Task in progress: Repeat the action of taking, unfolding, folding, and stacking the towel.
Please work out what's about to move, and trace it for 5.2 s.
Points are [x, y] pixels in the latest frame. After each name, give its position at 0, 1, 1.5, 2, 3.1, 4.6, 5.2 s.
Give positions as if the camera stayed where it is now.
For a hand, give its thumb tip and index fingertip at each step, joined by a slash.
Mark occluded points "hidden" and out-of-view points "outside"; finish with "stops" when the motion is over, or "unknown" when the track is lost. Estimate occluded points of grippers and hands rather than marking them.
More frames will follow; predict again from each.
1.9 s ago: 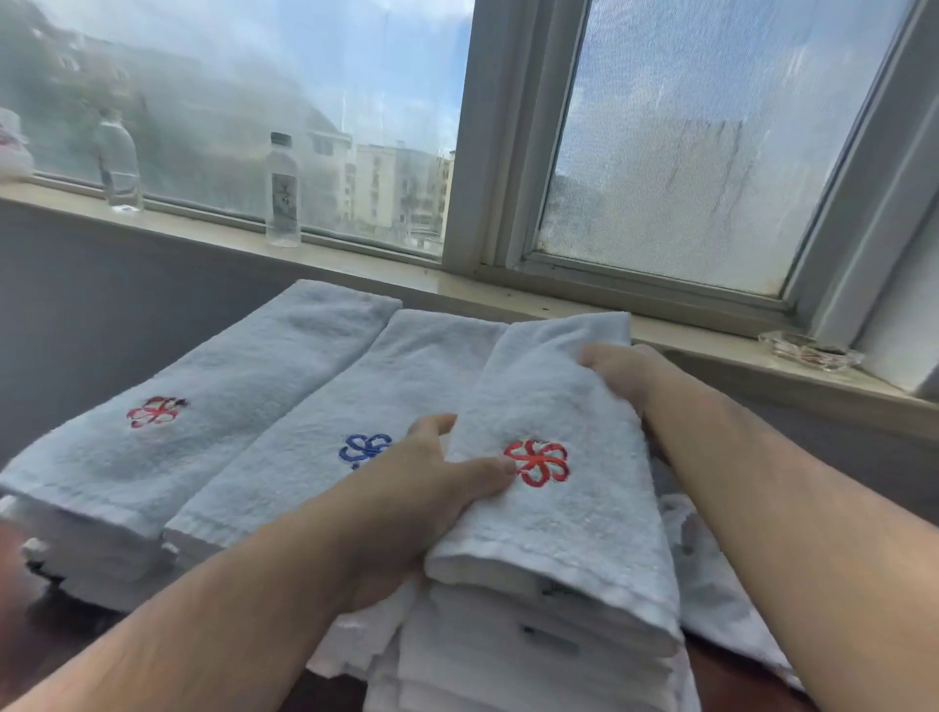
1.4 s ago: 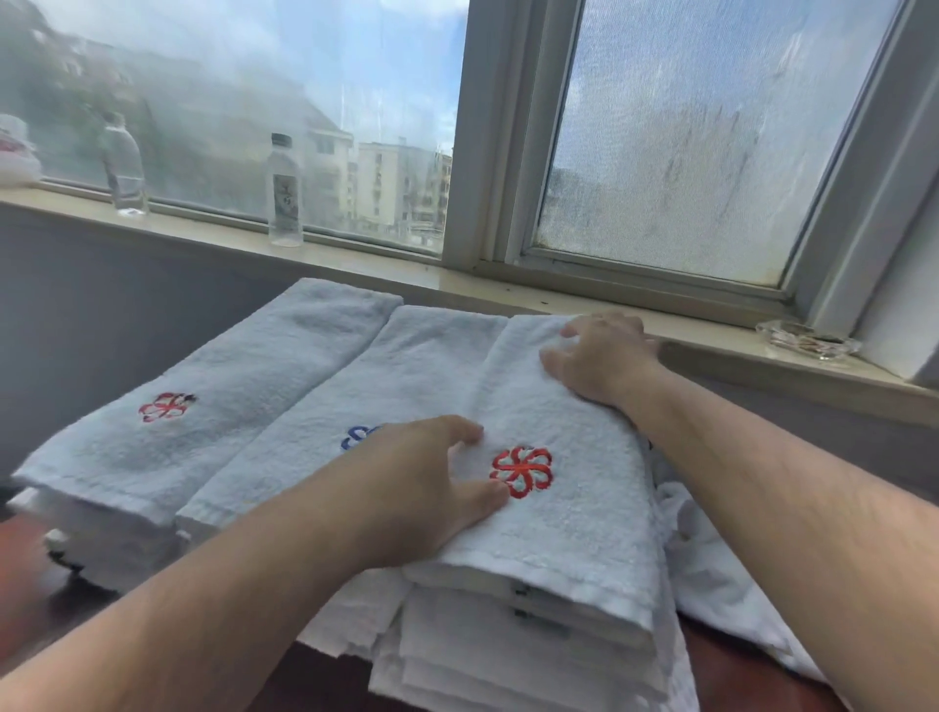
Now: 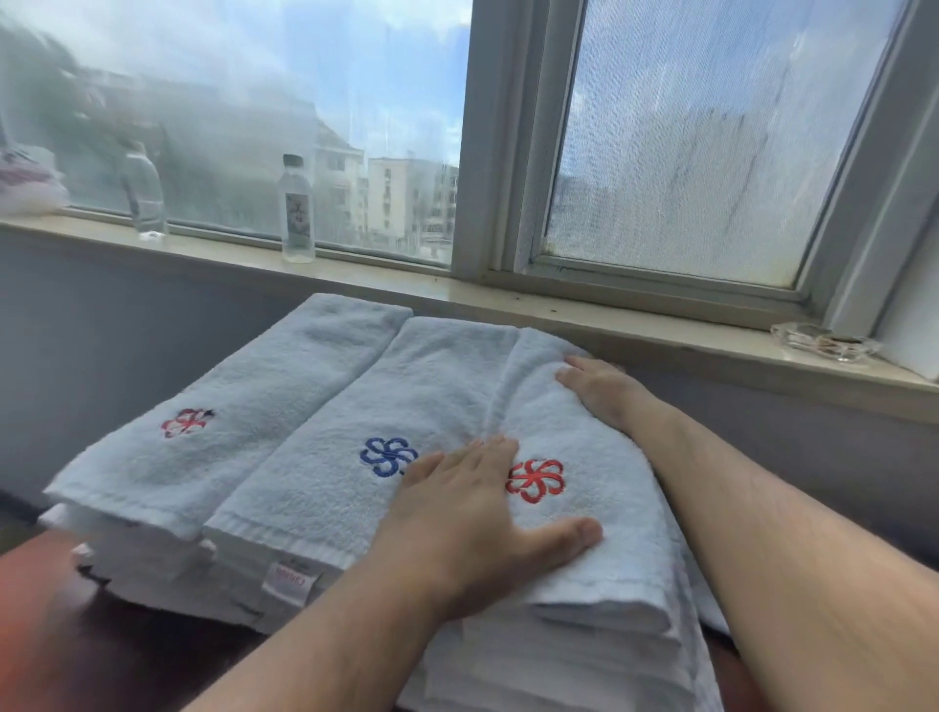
white towel with dark red flower outline: [707, 595] [707, 595] [707, 595] outside outside outside outside
left hand: [594, 528]/[519, 427] outside outside outside/[839, 650] outside outside outside
right hand: [554, 365]/[548, 366] outside outside/[936, 679] outside outside outside outside

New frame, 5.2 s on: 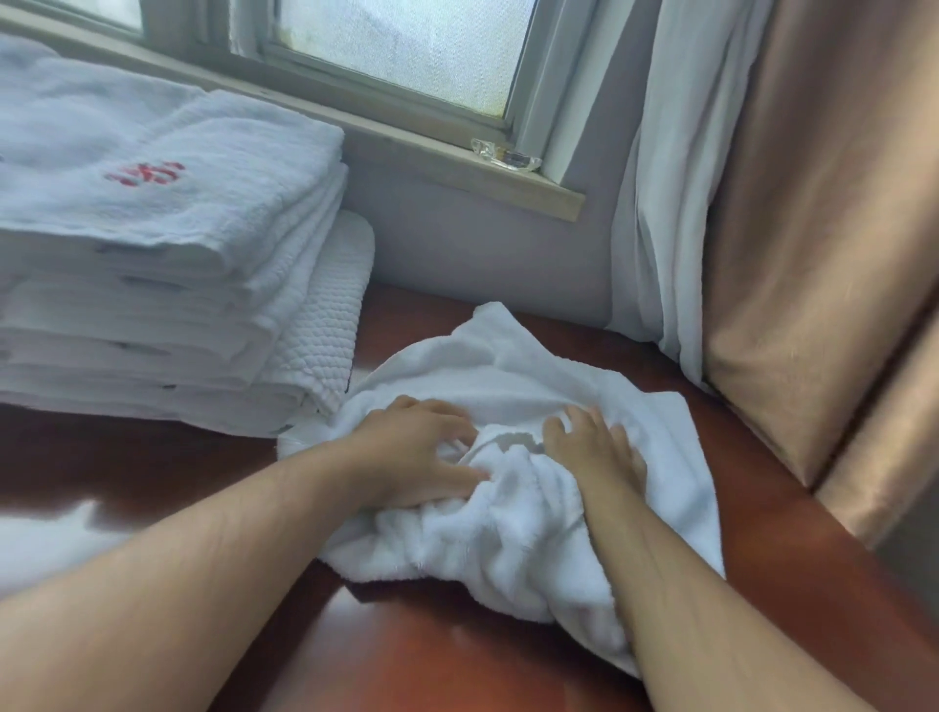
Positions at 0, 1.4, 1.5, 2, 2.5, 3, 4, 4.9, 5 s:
white towel with dark red flower outline: [521, 484] [513, 588] [494, 599] [376, 577] [340, 615] [334, 617] [325, 590] [372, 588] [374, 606]
left hand: [496, 476]/[483, 449] [361, 497]/[343, 457] [313, 507]/[286, 477] outside outside outside outside [133, 667]/[126, 407] [189, 648]/[204, 398]
right hand: [562, 420]/[558, 418] [462, 408]/[465, 437] [447, 412]/[457, 447] [182, 614]/[186, 499] [194, 536]/[285, 553] [250, 522]/[202, 431] [237, 543]/[193, 493] [393, 582]/[376, 414] [422, 588]/[386, 417]

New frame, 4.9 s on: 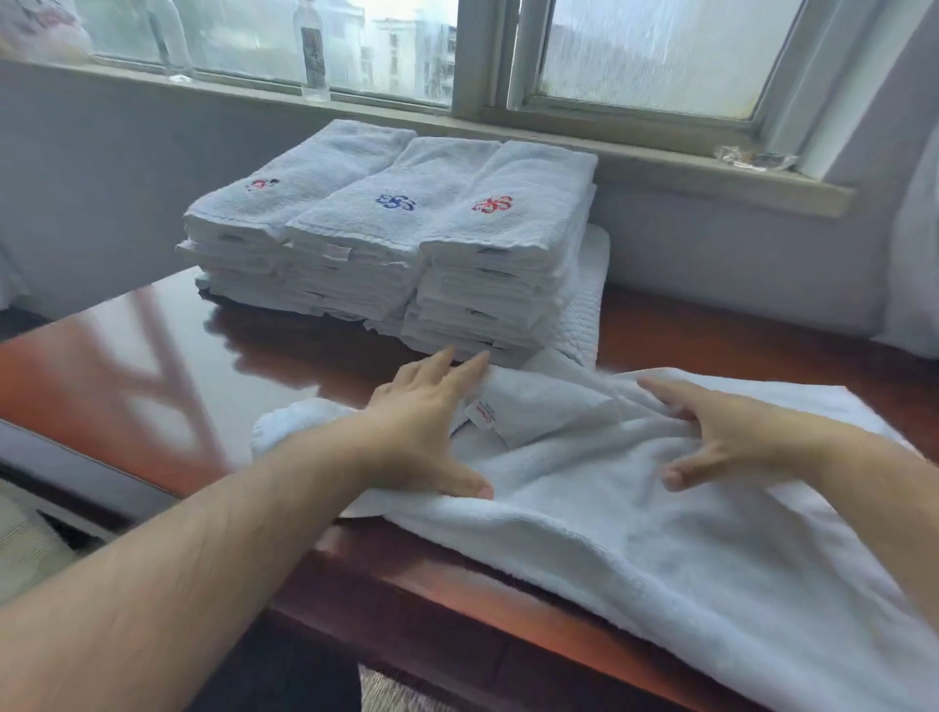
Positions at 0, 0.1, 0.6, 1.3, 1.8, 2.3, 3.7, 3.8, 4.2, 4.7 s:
white towel with dark red flower outline: [631, 499] [634, 511] [668, 543] [657, 406] [611, 496] [582, 514] [596, 493] [590, 494] [593, 497] [543, 471]
left hand: [492, 494]/[486, 348] [525, 490]/[527, 347] [564, 530]/[575, 414] [610, 396]/[677, 349] [594, 433]/[567, 451] [526, 511]/[525, 460] [371, 391]/[340, 379] [358, 391]/[326, 430] [447, 434]/[451, 442] [284, 364]/[304, 310]
right hand: [654, 493]/[626, 382] [678, 503]/[638, 384] [737, 569]/[697, 450] [817, 393]/[847, 360] [717, 507]/[693, 444] [655, 489]/[658, 432] [492, 436]/[512, 398] [505, 425]/[528, 403] [512, 425]/[522, 402] [510, 425]/[529, 408]

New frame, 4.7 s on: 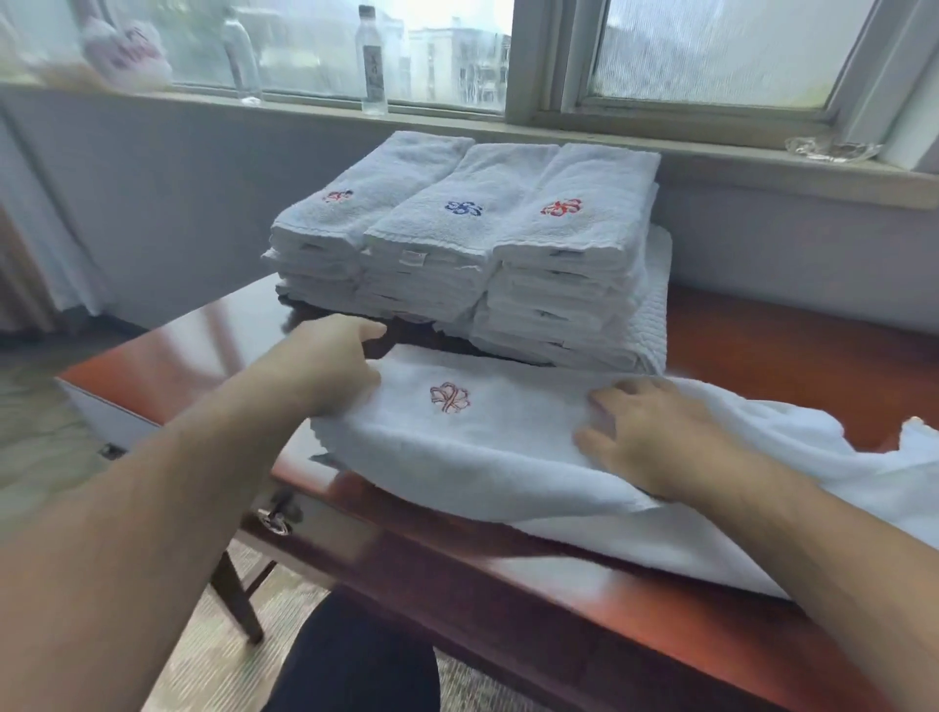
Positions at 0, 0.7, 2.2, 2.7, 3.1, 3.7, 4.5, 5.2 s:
white towel with dark red flower outline: [616, 470] [611, 499] [600, 486] [597, 488] [595, 504] [588, 494] [592, 510] [556, 476]
left hand: [366, 364]/[381, 312] [499, 451]/[495, 363] [502, 443]/[490, 375] [492, 401]/[465, 396] [454, 420]/[449, 361] [467, 408]/[462, 385] [599, 431]/[616, 405] [823, 535]/[817, 528]
right hand: [580, 424]/[596, 407] [590, 447]/[608, 395] [554, 411]/[587, 439] [558, 423]/[562, 372] [544, 419]/[564, 387] [556, 420]/[570, 408] [693, 418]/[690, 421] [901, 553]/outside

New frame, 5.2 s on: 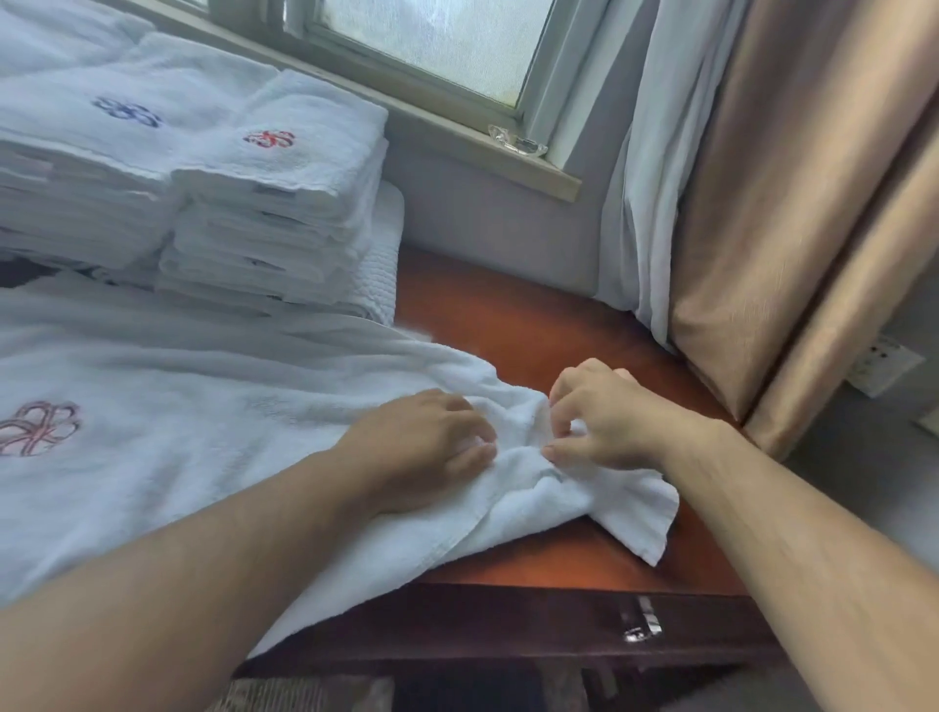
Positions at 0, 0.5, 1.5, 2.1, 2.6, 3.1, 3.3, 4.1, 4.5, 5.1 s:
white towel with dark red flower outline: [279, 440] [304, 464] [311, 471] [389, 493] [386, 482] [385, 488] [381, 476] [381, 493] [438, 488] [438, 488]
left hand: [495, 444]/[496, 440] [492, 541]/[492, 431] [506, 446]/[483, 430] [488, 395]/[498, 378] [481, 416]/[490, 393] [486, 413]/[492, 386] [490, 394]/[501, 366] [498, 428]/[501, 381] [511, 429]/[516, 382] [522, 398]/[521, 383]
right hand: [542, 445]/[573, 451] [535, 440]/[578, 408] [542, 375]/[565, 386] [556, 420]/[577, 423] [580, 415]/[587, 420] [572, 401]/[578, 407] [596, 338]/[613, 319] [597, 397]/[619, 401] [566, 401]/[610, 395] [610, 406]/[639, 410]

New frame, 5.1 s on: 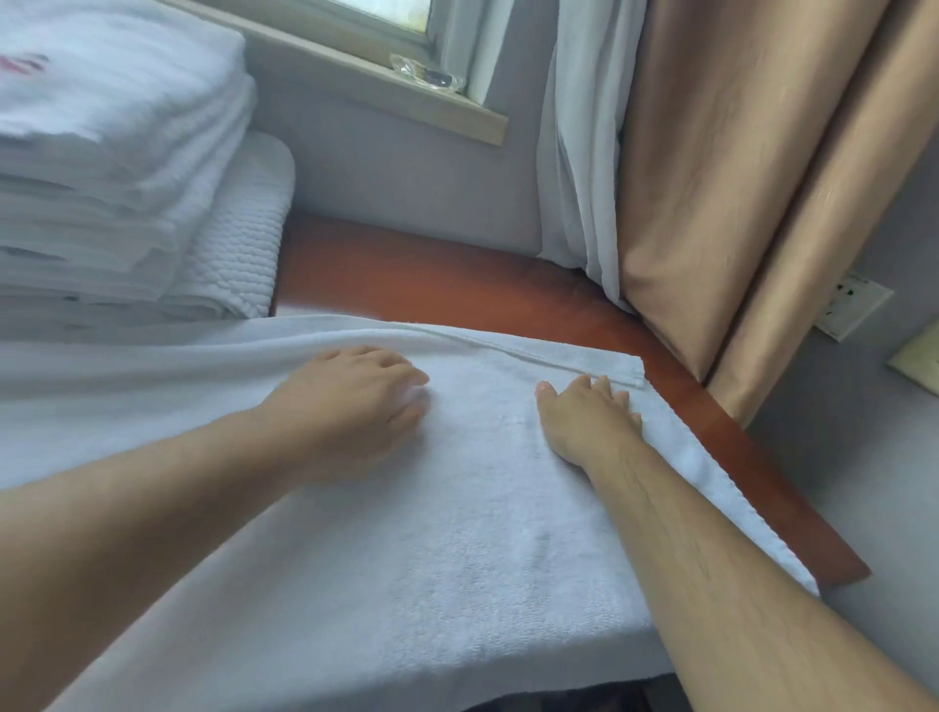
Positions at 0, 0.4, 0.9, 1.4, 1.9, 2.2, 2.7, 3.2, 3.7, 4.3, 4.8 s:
white towel with dark red flower outline: [352, 499] [352, 499] [254, 485] [250, 494] [245, 480] [249, 469] [208, 451] [217, 469] [200, 495] [233, 506] [322, 505]
left hand: [428, 393]/[433, 370] [8, 434]/outside outside outside outside outside outside outside outside [149, 324]/[159, 290] [325, 338]/[329, 315]
right hand: [548, 384]/[585, 383] [143, 431]/[171, 391] [5, 449]/outside outside outside outside outside outside outside [387, 379]/[411, 413] [531, 376]/[573, 373]

